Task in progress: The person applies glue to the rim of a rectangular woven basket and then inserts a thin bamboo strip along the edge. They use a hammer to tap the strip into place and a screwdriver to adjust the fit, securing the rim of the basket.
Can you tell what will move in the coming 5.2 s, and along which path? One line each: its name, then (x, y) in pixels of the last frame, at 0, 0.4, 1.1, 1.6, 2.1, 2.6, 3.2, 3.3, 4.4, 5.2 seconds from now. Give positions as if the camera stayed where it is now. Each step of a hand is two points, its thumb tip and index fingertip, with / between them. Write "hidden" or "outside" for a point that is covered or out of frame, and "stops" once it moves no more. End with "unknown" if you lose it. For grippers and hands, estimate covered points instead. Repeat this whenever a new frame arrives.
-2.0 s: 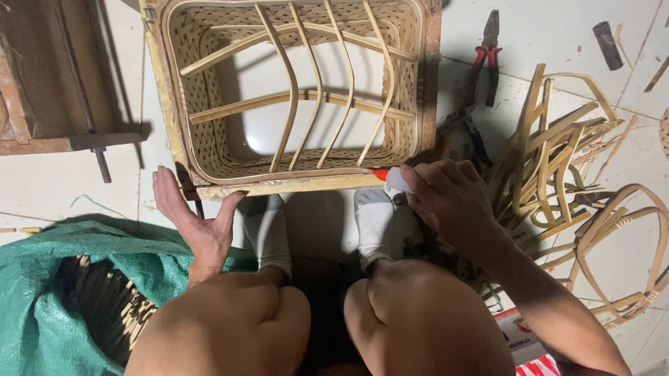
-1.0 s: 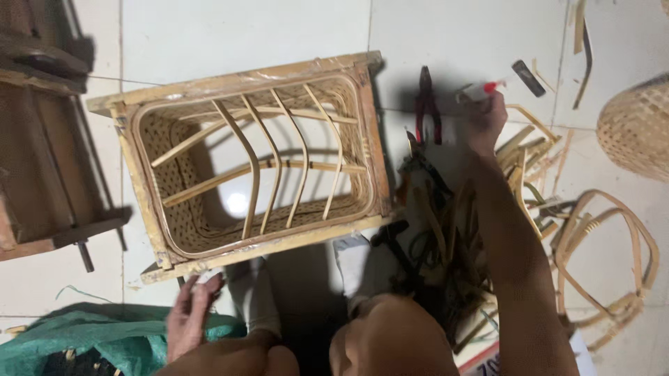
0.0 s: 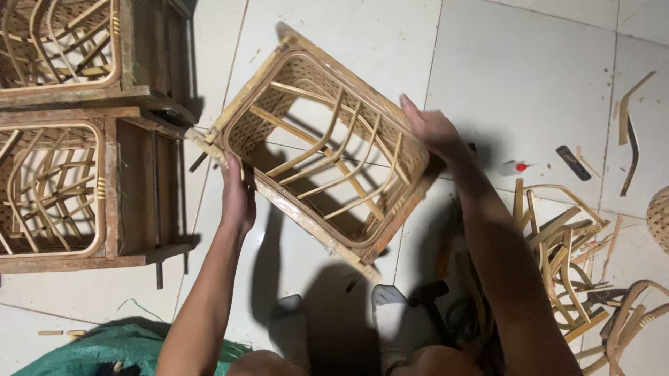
rectangular woven basket in wooden frame: (326, 155) (347, 185) (363, 152) (335, 131) (318, 153) (345, 175) (341, 171) (342, 172) (339, 176) (347, 183)
knife with dark blade and wooden handle: hidden hidden hidden hidden hidden hidden (524, 338) outside (442, 294) (349, 310)
left hand: (229, 157)/(227, 146) (247, 108)/(282, 116) (224, 28)/(243, 20) (217, 230)/(248, 206) (274, 273)/(258, 296) (320, 283)/(309, 261) (370, 274)/(359, 250) (370, 273)/(359, 251) (386, 275)/(389, 249) (267, 257)/(265, 234)
right hand: (419, 107)/(419, 105) (433, 183)/(431, 186) (440, 110)/(448, 91) (412, 246)/(429, 219) (387, 294)/(388, 280) (504, 304)/(508, 298) (516, 346)/(529, 326) (537, 375)/(545, 356) (454, 302)/(433, 273) (345, 332)/(332, 296)

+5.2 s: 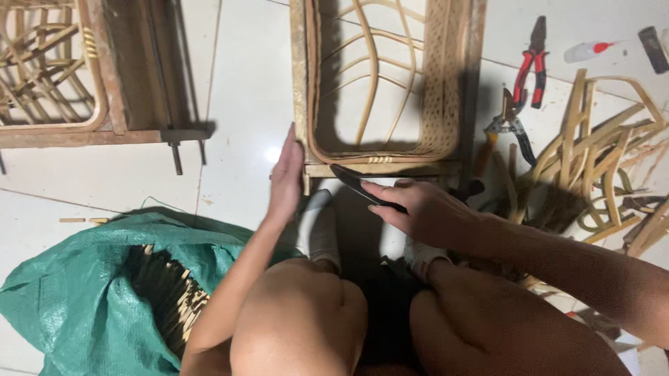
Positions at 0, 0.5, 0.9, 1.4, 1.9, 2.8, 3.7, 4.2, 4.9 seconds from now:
rectangular woven basket in wooden frame: (385, 68) (372, 69) (374, 69) (373, 64) (370, 66) (369, 63) (378, 68) (376, 71) (375, 81)
knife with dark blade and wooden handle: (387, 198) (362, 195) (362, 203) (411, 171) (356, 34) outside hidden hidden outside
left hand: (295, 147)/(290, 126) (314, 153)/(283, 119) (318, 153)/(286, 119) (320, 156)/(286, 119) (322, 145)/(273, 115) (329, 78)/(268, 36) (312, 65)/(272, 33) (311, 68)/(275, 36) (368, 24)/outside
right hand: (382, 218)/(367, 186) (346, 203)/(344, 183) (338, 207)/(338, 183) (388, 182)/(373, 159) (337, 88)/(340, 74) outside unknown

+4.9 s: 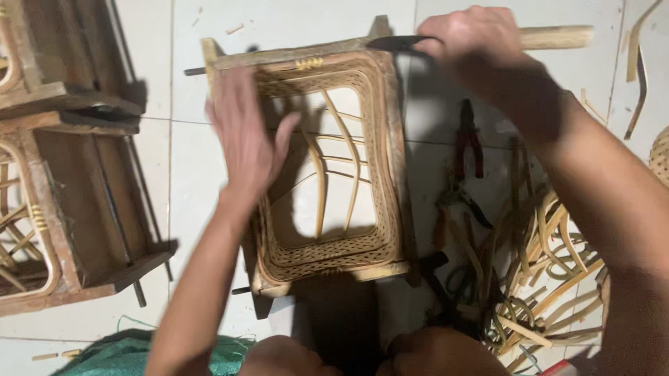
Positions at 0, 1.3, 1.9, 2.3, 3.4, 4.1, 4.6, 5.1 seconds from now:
rectangular woven basket in wooden frame: (319, 167) (314, 163) (311, 142) (312, 140) (316, 151) (333, 153) (331, 143) (340, 166)
knife with dark blade and wooden handle: (479, 41) hidden (452, 154) (445, 140) (455, 174) (491, 237) (489, 249) hidden
left hand: (301, 115)/(243, 67) (341, 72)/(296, 54) (403, 163)/(371, 133) (418, 176)/(370, 136) (415, 189)/(384, 137) (283, 144)/(224, 126) (259, 135)/(239, 135) (224, 342)/(218, 332)

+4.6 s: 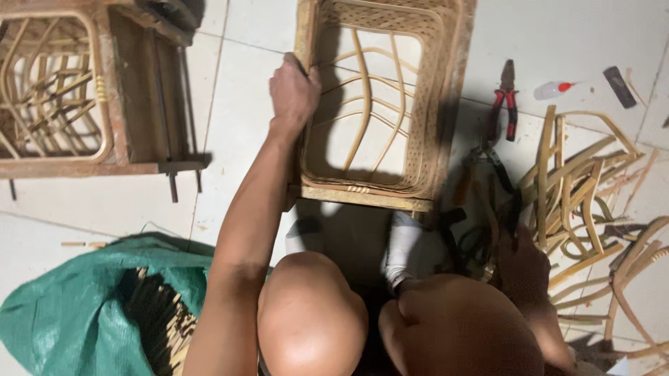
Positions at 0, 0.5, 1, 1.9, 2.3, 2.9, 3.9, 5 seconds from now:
rectangular woven basket in wooden frame: (378, 94) (389, 103) (389, 103) (389, 103) (389, 103) (389, 103) (389, 103) (398, 99)
long thin bamboo strip: hidden hidden hidden (249, 233) (333, 170) (332, 194) outside (378, 186)
left hand: (316, 68)/(297, 66) (242, 256)/(238, 247) (192, 307)/(184, 302) (305, 243)/(281, 223) (211, 273)/(207, 253) (141, 226)/(122, 221) (258, 123)/(283, 82) (343, 62)/(352, 11)
right hand: (503, 232)/(514, 221) (489, 201)/(496, 188) (490, 168)/(493, 154) (357, 141)/(345, 138) outside (401, 62)/(400, 69) (524, 56)/(512, 70) (455, 71)/(479, 37)

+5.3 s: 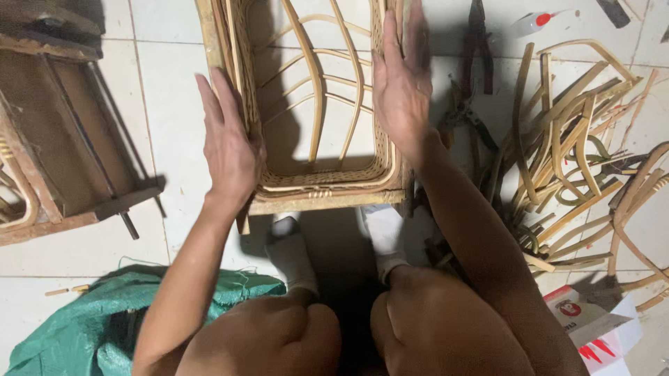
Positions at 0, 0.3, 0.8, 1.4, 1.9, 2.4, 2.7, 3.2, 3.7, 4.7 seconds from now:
rectangular woven basket in wooden frame: (311, 86) (312, 87) (300, 101) (290, 96) (289, 94) (308, 103) (301, 105) (289, 106) (293, 111) (282, 96)
long thin bamboo strip: (322, 186) (320, 186) (333, 203) (326, 206) (328, 203) (337, 207) (331, 207) (323, 214) (330, 219) (317, 216)
left hand: (245, 129)/(210, 66) (242, 140)/(209, 83) (304, 203)/(274, 209) (381, 205)/(381, 197) (372, 197)/(377, 190) outside (267, 4)/outside (268, 5)/outside outside outside
right hand: (375, 55)/(392, 8) (381, 58)/(388, 12) (366, 75)/(371, 33) (366, 82)/(371, 35) (367, 80)/(370, 35) (368, 91)/(380, 44) (365, 88)/(407, 41) (354, 7)/outside (354, 12)/outside (433, 186)/(439, 174)

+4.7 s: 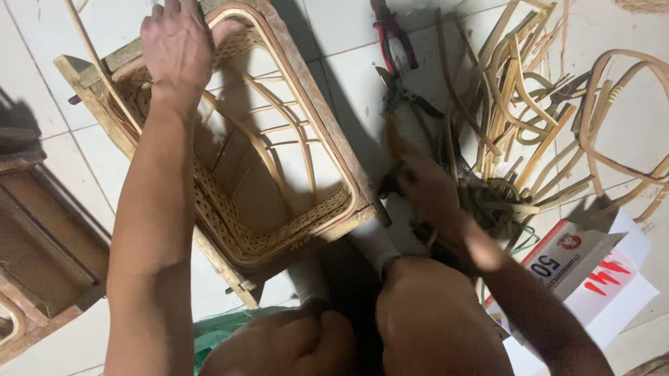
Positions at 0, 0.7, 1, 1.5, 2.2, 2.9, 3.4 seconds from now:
rectangular woven basket in wooden frame: (232, 136) (244, 143) (241, 148) (233, 143) (240, 150) (247, 151) (253, 136)
long thin bamboo strip: (301, 238) (306, 237) (302, 241) (297, 233) (304, 242) (312, 242) (299, 224)
hammer with black handle: (413, 198) (343, 53) (273, 10) outside (333, 54) (334, 35) (334, 35)
left hand: (235, 29)/outside (238, 30)/(191, 25) (239, 29)/(191, 24) (234, 29)/(185, 21) (232, 41)/outside (231, 46)/(185, 39) (159, 99)/(85, 83)
right hand: (399, 173)/(401, 159) (360, 80)/(352, 66) (278, 18)/(279, 26) outside (332, 59)/(337, 45) (255, 37)/(259, 13) (252, 255)/(250, 241)

